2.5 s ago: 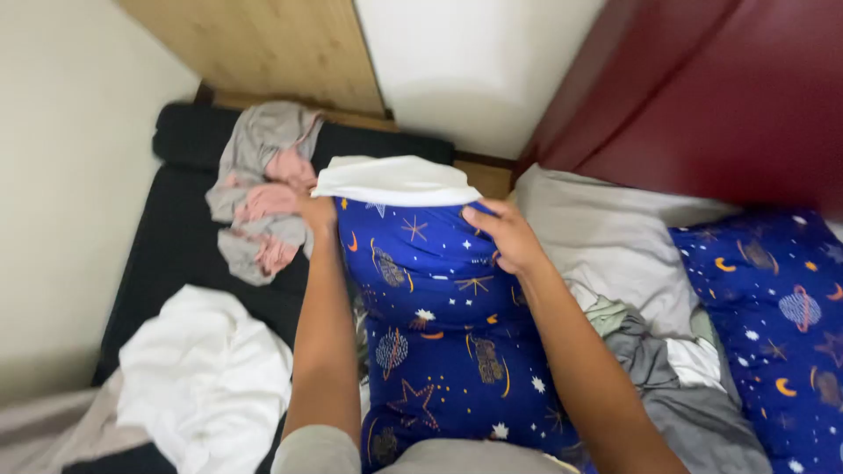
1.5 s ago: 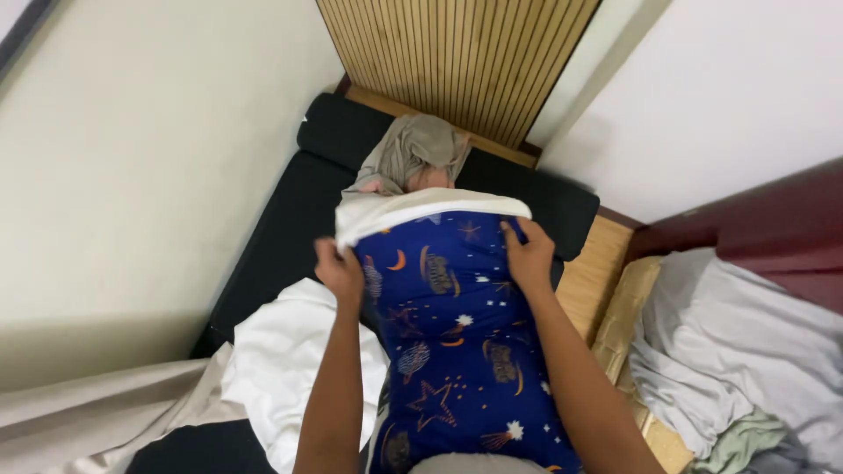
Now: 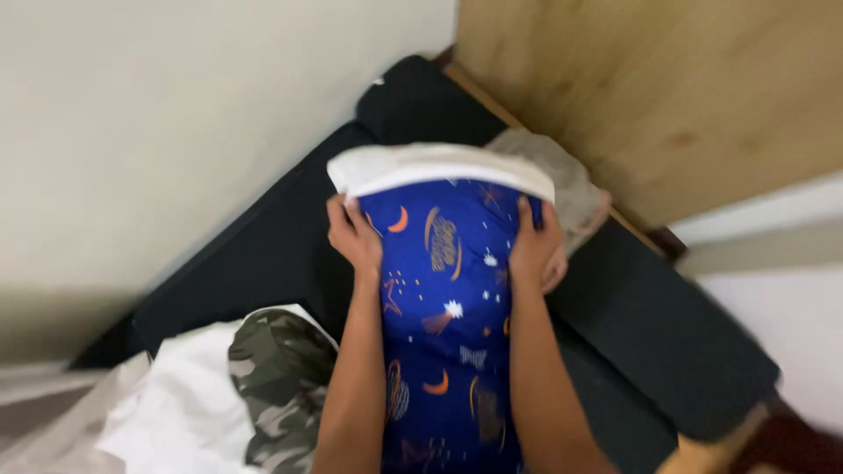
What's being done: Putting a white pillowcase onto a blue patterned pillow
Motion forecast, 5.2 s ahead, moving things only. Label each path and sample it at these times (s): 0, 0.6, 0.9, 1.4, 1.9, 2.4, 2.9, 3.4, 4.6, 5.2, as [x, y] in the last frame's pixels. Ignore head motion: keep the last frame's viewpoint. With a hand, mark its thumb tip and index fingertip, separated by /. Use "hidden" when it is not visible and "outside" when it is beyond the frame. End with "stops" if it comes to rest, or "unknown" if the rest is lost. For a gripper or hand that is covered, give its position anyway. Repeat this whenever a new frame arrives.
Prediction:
blue space-patterned pillow: [448, 323] [436, 248] [468, 285] [462, 309] [459, 317] [458, 324] [456, 318] [441, 287] [426, 303] [425, 300]
white pillowcase: [441, 166] [451, 141] [502, 182] [471, 138] [511, 182] [516, 190] [501, 174] [396, 102] [423, 152] [417, 153]
left hand: [347, 198]/[351, 197] [371, 172]/[375, 178] [415, 215]/[418, 223] [368, 177]/[373, 182] [474, 236]/[473, 209] [466, 230]/[465, 189] [451, 199]/[460, 166] [440, 189]/[452, 128] [454, 215]/[466, 214] [342, 180]/[351, 172]
right hand: [522, 199]/[538, 195] [502, 190]/[505, 192] [551, 234]/[543, 237] [535, 185]/[552, 168] [491, 205]/[495, 183] [492, 217]/[497, 195] [487, 197]/[493, 191] [474, 168]/[479, 172] [413, 223]/[423, 200] [429, 206]/[432, 187]

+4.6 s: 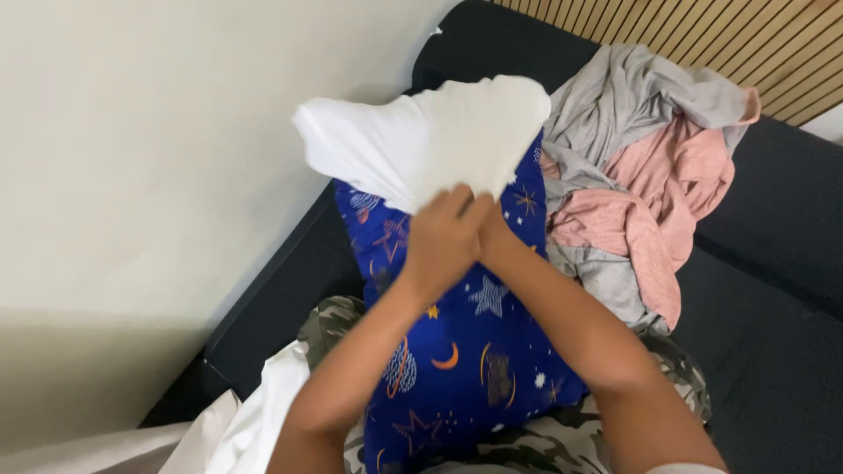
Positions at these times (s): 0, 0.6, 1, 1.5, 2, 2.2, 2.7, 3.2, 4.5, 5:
blue space-patterned pillow: [454, 309] [455, 304] [456, 306] [472, 308] [480, 297] [473, 304] [490, 329] [507, 338] [498, 306] [499, 323]
white pillowcase: [428, 138] [423, 142] [428, 145] [438, 149] [423, 126] [426, 136] [458, 152] [462, 154] [406, 150] [459, 156]
left hand: [473, 206]/[487, 202] [347, 184]/[354, 174] [354, 188]/[357, 173] [393, 242]/[380, 210] [400, 211]/[395, 178] [406, 203]/[409, 180] [400, 191]/[394, 171] [421, 169]/[418, 150] [461, 153]/[457, 143] [511, 190]/[525, 175]
right hand: [429, 221]/[437, 193] [445, 199]/[446, 177] [440, 191]/[444, 178] [480, 161]/[487, 162] [401, 208]/[413, 182] [442, 190]/[448, 171] [449, 256]/[453, 232] [458, 270]/[471, 280] [547, 214]/[558, 204] [530, 237]/[537, 226]

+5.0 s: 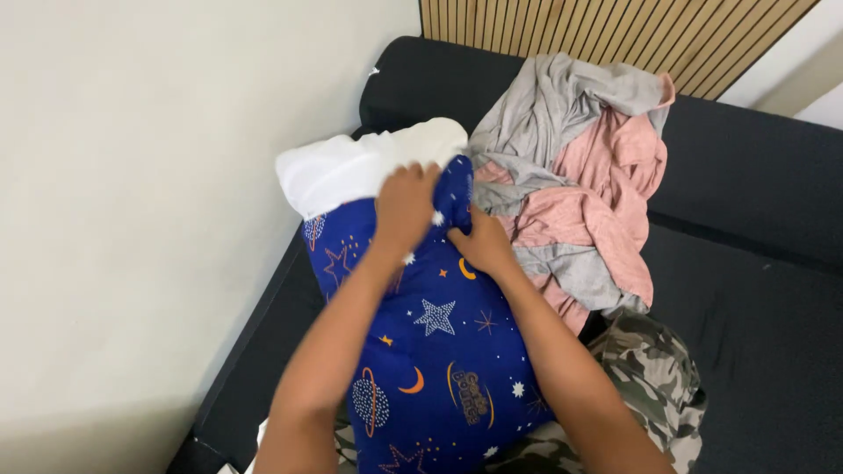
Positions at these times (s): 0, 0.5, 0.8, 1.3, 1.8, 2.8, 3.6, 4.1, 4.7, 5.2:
blue space-patterned pillow: [428, 316] [418, 304] [417, 309] [435, 317] [484, 387] [544, 413] [564, 389] [573, 351] [583, 317] [603, 306]
white pillowcase: [369, 161] [350, 140] [355, 132] [398, 132] [511, 196] [616, 222] [643, 231] [630, 212] [589, 192] [620, 159]
left hand: [423, 188]/[435, 173] [416, 144]/[413, 134] [463, 110]/[465, 114] [532, 159]/[531, 150] [652, 355]/[641, 352] [644, 352]/[629, 308] [645, 317]/[631, 338] [617, 245]/[626, 259] [548, 264]/[561, 256] [604, 225]/[603, 228]
right hand: [450, 231]/[459, 220] [445, 240]/[450, 213] [441, 245]/[444, 220] [487, 203]/[492, 183] [571, 292]/[579, 273] [655, 366]/[666, 344] [706, 359]/[708, 342] [692, 321]/[697, 299] [660, 265]/[646, 273] [661, 274]/[642, 262]

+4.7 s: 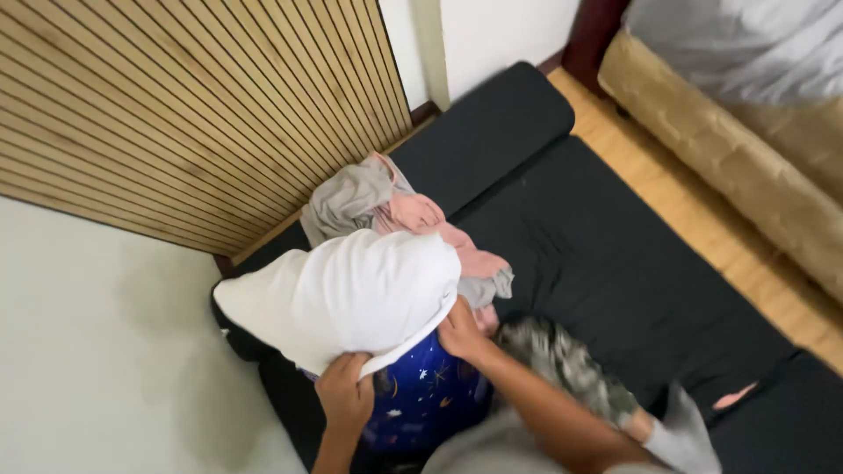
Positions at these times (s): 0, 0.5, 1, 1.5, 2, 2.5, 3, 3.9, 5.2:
blue space-patterned pillow: [415, 388] [407, 399] [417, 390] [375, 409] [396, 388] [383, 380] [381, 382] [325, 376] [246, 352]
white pillowcase: [356, 292] [343, 289] [358, 267] [349, 292] [403, 276] [395, 266] [370, 260] [234, 290] [186, 288]
left hand: [366, 373]/[371, 357] [360, 361]/[363, 360] [413, 360]/[418, 348] [274, 337]/[273, 326] [333, 287]/[330, 283] [335, 294]/[324, 304] [333, 312]/[307, 327] [244, 378]/[241, 384] [91, 380]/[101, 391]
right hand: [437, 305]/[437, 309] [433, 329]/[420, 323] [443, 337]/[429, 333] [440, 370]/[417, 369] [482, 335]/[472, 324] [499, 304]/[495, 307] [470, 273]/[470, 246] [343, 221]/[346, 237] [278, 255]/[271, 234]

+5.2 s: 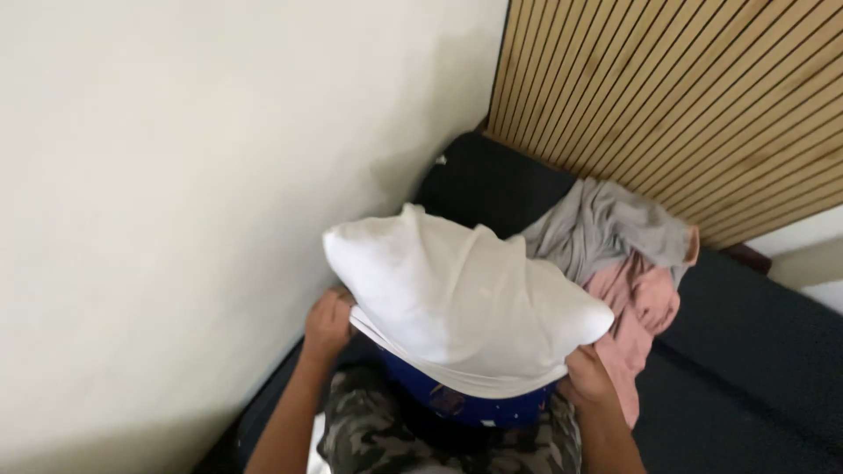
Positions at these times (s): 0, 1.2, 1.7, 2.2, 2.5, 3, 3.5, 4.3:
blue space-patterned pillow: [461, 402] [530, 411] [529, 407] [448, 366] [450, 352] [451, 336] [452, 321] [506, 309]
white pillowcase: [461, 300] [450, 318] [462, 308] [441, 260] [457, 256] [446, 218] [421, 202] [428, 206]
left hand: [346, 305]/[342, 317] [325, 341]/[332, 317] [354, 308]/[358, 289] [345, 293]/[350, 275] [362, 283]/[363, 271] [380, 286]/[360, 271] [395, 313]/[388, 293] [472, 246]/[469, 238]
right hand: [554, 347]/[551, 315] [587, 340]/[567, 331] [573, 353]/[605, 377] [535, 295]/[535, 298] [533, 317]/[534, 309] [506, 286]/[508, 273] [472, 255]/[473, 243] [512, 272]/[551, 227]

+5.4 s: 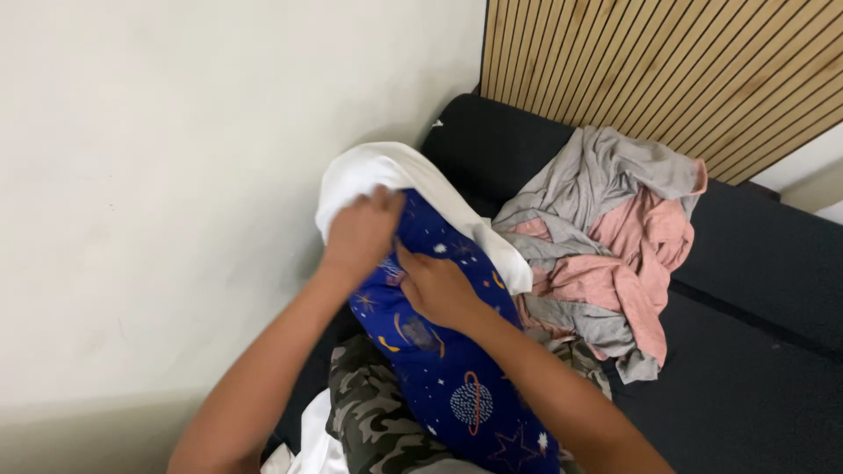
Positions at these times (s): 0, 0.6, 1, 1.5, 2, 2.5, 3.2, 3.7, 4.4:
blue space-patterned pillow: [441, 336] [449, 313] [502, 332] [469, 323] [463, 320] [429, 309] [438, 355] [429, 360] [432, 361]
white pillowcase: [395, 178] [399, 144] [493, 205] [396, 160] [385, 191] [399, 150] [420, 199] [403, 204] [405, 219]
left hand: [388, 217]/[395, 201] [347, 186]/[349, 160] [370, 265]/[368, 251] [367, 266]/[363, 265] [353, 264]/[351, 265] [344, 185]/[344, 188] [393, 258]/[391, 270] [360, 291]/[358, 293] [355, 295]/[351, 289]
right hand: [405, 276]/[394, 251] [465, 219]/[461, 207] [419, 273]/[428, 260] [344, 183]/[330, 162] [471, 240]/[483, 224] [457, 233]/[468, 237] [406, 283]/[414, 257] [449, 249]/[445, 244] [477, 267]/[474, 260]

